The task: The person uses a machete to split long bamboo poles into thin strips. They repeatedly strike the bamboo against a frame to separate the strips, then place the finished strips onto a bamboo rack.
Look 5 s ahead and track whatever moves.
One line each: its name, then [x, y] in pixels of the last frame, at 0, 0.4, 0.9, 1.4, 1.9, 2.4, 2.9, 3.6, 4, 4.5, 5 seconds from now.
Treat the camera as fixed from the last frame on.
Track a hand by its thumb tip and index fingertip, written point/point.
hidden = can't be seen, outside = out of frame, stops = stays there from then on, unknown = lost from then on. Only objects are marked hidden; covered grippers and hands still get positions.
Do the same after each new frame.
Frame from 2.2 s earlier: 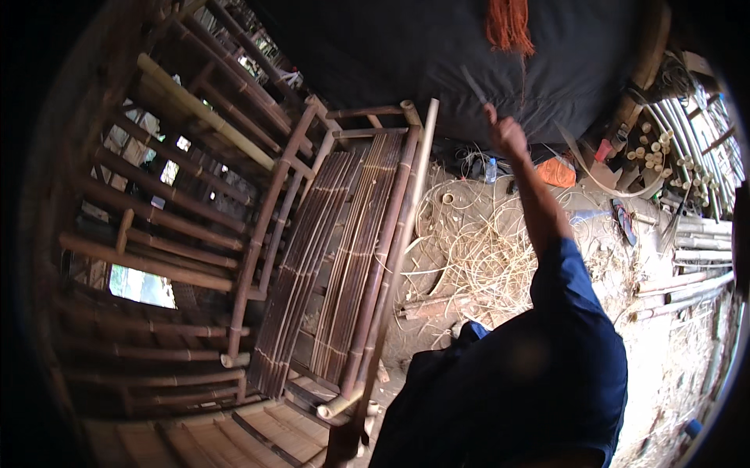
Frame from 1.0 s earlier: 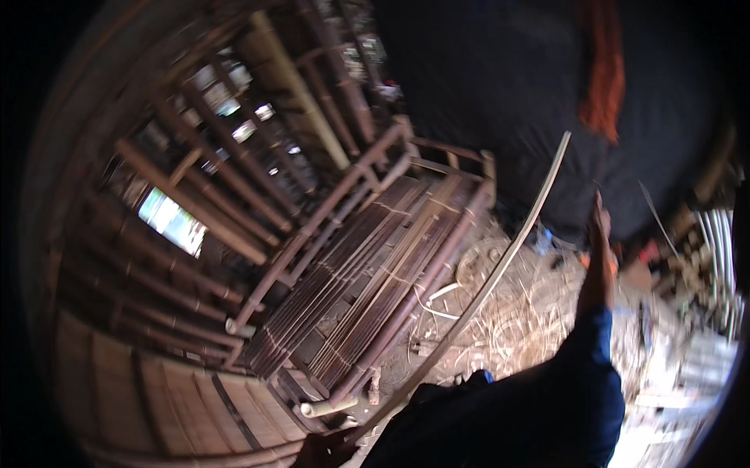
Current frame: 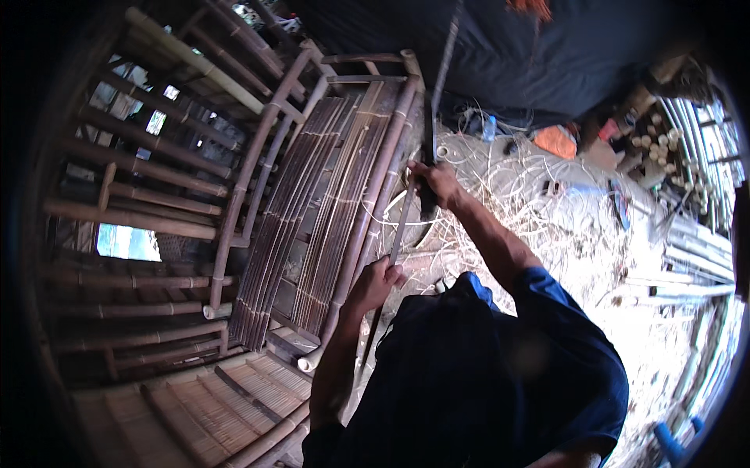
black-handled machete: [429, 154] [374, 225] [390, 181] [462, 121] [377, 193] [418, 147] [455, 152] [486, 196] [475, 247] [406, 201] [379, 190]
long thin bamboo strip: [405, 211] [377, 205] [383, 209] [408, 206] [376, 213] [383, 227] [378, 239] [436, 250] [400, 239] [382, 218] [367, 213]
left hand: [396, 261]/[390, 244] [386, 237]/[383, 223] [373, 293]/[374, 271] [363, 358]/[360, 345] [375, 252]/[383, 244] [365, 306]/[372, 300] [357, 338]/[361, 334] [365, 339]/[362, 343] [377, 296]/[383, 302] [385, 268]/[378, 247] [370, 314]/[359, 282]
right hand: [411, 164]/[416, 178] [395, 219]/[408, 211] [404, 194]/[425, 196] [458, 118]/[452, 142] [382, 206]/[401, 211] [421, 160]/[443, 175] [450, 153]/[459, 167] [487, 179]/[475, 195] [470, 229]/[468, 244] [403, 220]/[418, 225] [400, 188]/[412, 189]

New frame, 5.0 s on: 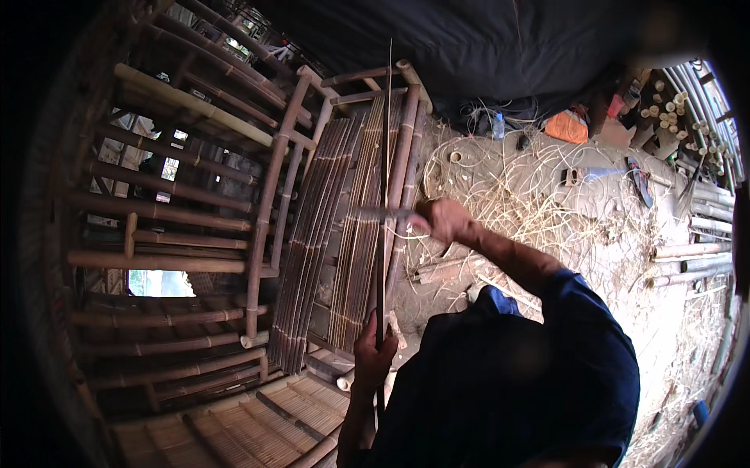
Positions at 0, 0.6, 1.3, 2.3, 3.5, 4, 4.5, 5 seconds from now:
black-handled machete: [393, 214] [385, 179] [394, 136] [435, 141] [456, 94] [391, 286] [402, 198] [411, 144]
long thin bamboo strip: [382, 240] [378, 231] [378, 252] [411, 252] [406, 231] [388, 245] [390, 252] [392, 232]
left hand: [396, 338]/[382, 308] [378, 288]/[373, 270] [374, 325]/[372, 313] [389, 381]/[390, 379] [367, 399]/[366, 397] [404, 280]/[400, 278] [401, 327]/[388, 306] [399, 385]/[381, 361]
right hand: [412, 210]/[426, 207] [382, 195]/[389, 208] [399, 165]/[421, 169] [422, 156]/[430, 166] [463, 96]/[485, 105] [413, 283]/[426, 273] [415, 216]/[432, 210] [417, 156]/[440, 157]

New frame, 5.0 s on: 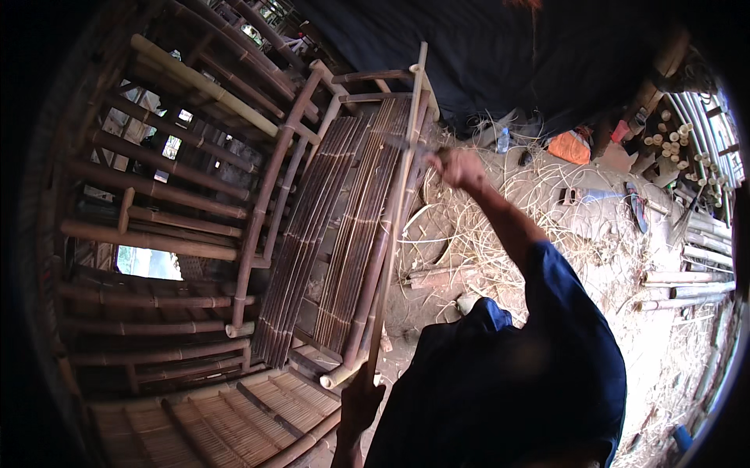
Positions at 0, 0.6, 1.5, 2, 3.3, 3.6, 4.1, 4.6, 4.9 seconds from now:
black-handled machete: [418, 149] [375, 232] [421, 163] [393, 202] [426, 228] [423, 241] [308, 151] [493, 252] [508, 292]
long thin bamboo strip: [393, 234] [365, 226] [348, 273] [364, 290] [393, 274] [393, 262] [279, 191] [298, 351] [334, 466]
left hand: [389, 387]/[372, 362] [367, 269]/[377, 270] [339, 365]/[335, 355] [353, 358]/[347, 348] [384, 341]/[386, 338] [388, 339]/[388, 333] [204, 247]/[191, 221] unknown
right hand: [424, 161]/[445, 164] [363, 243]/[371, 236] [414, 167]/[435, 175] [402, 221]/[426, 216] [413, 225]/[434, 222] [408, 254]/[422, 257] [281, 197]/[295, 208] [450, 247]/[469, 232] [487, 314]/[500, 292]

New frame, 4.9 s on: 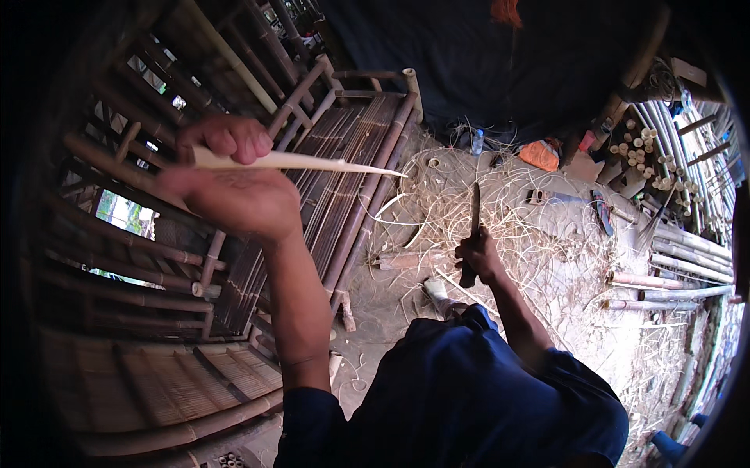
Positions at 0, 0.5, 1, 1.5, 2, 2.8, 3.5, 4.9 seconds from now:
black-handled machete: [475, 228] [402, 170] [375, 223] [313, 264] [295, 228] [231, 114] [246, 8] [355, 54]
long thin bamboo strip: [328, 165] [406, 203] [362, 238] [306, 243] [248, 220] [225, 129] [223, 80] [209, 100]
left hand: [146, 196]/[215, 155] [262, 244]/[306, 239] [261, 288]/[299, 277] [211, 332]/[244, 311] [154, 290]/[181, 282] [112, 154]/[131, 158] [218, 78]/[237, 76] [166, 46]/[171, 42]
right hand: [456, 247]/[468, 231] [409, 235]/[421, 211] [388, 248]/[396, 232] [357, 283]/[359, 265] [332, 248]/[332, 234] [248, 151]/[254, 140] [245, 39]/[254, 34] [346, 74]/[351, 79]

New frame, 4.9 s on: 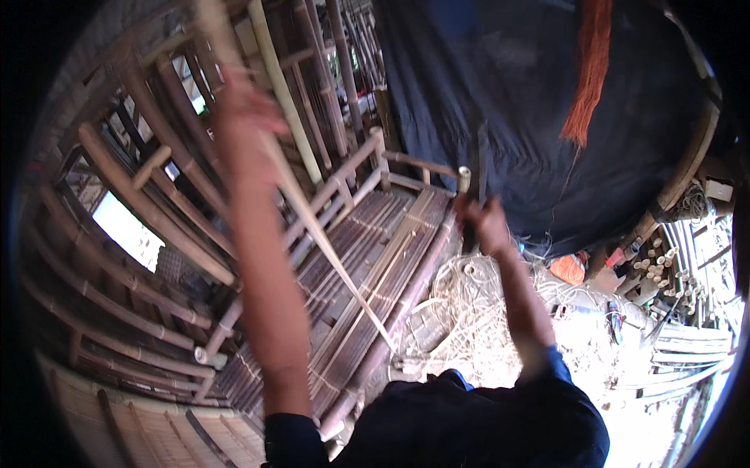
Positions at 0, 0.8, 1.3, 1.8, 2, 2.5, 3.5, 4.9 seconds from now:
black-handled machete: [479, 187] [386, 265] [384, 238] [395, 221] [399, 223] [355, 309] [336, 332] [457, 324]
long thin bamboo strip: [301, 208] [309, 321] [320, 322] [336, 290] [339, 301] [329, 340] [316, 362] [350, 327]
left hand: [247, 79]/[254, 74] [221, 383]/[208, 378] [272, 383]/[263, 377] [268, 353]/[267, 355] [286, 363]/[285, 356] [314, 386]/[318, 390] [314, 385]/[298, 386] [333, 358]/[320, 356]
right hand: [466, 212]/[466, 216] [372, 274]/[373, 274] [371, 254]/[376, 249] [382, 235]/[386, 232] [389, 238]/[393, 237] [368, 306]/[364, 301] [349, 323]/[344, 323] [461, 336]/[461, 325]

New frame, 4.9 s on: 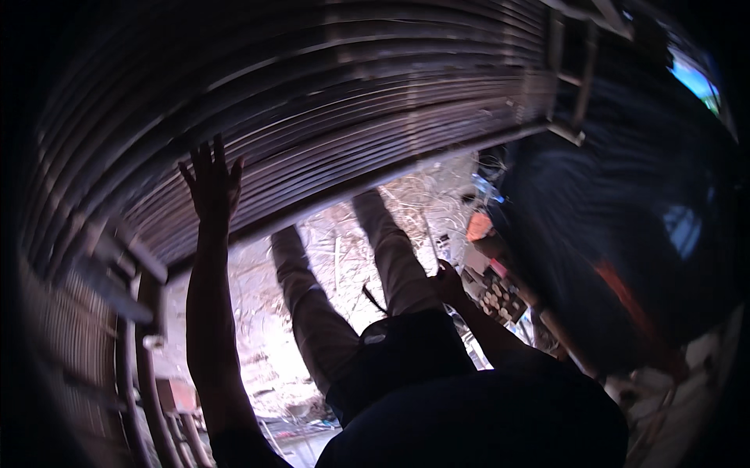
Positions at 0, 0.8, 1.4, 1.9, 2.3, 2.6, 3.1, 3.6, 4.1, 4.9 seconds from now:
black-handled machete: [436, 255] [562, 79] [474, 177] [451, 233] [428, 284] [425, 289] [421, 325] [459, 399] [420, 418] [353, 376]
long thin bamboo strip: [316, 117] [389, 64] [347, 70] [296, 97] [487, 369] [546, 460] [509, 455] outside outside [405, 458]
left hand: [240, 158]/[215, 134] [272, 155]/[247, 124] [233, 123]/[221, 117] [196, 143]/[152, 166] unknown
right hand: [430, 278]/[437, 261] [558, 92]/[558, 91] [467, 208]/[472, 202] [399, 327]/[402, 326] [409, 300]/[414, 299] [408, 312]/[415, 302] [406, 342]/[410, 337] [434, 408]/[448, 400] [403, 421]/[412, 415] [345, 388]/[347, 379]

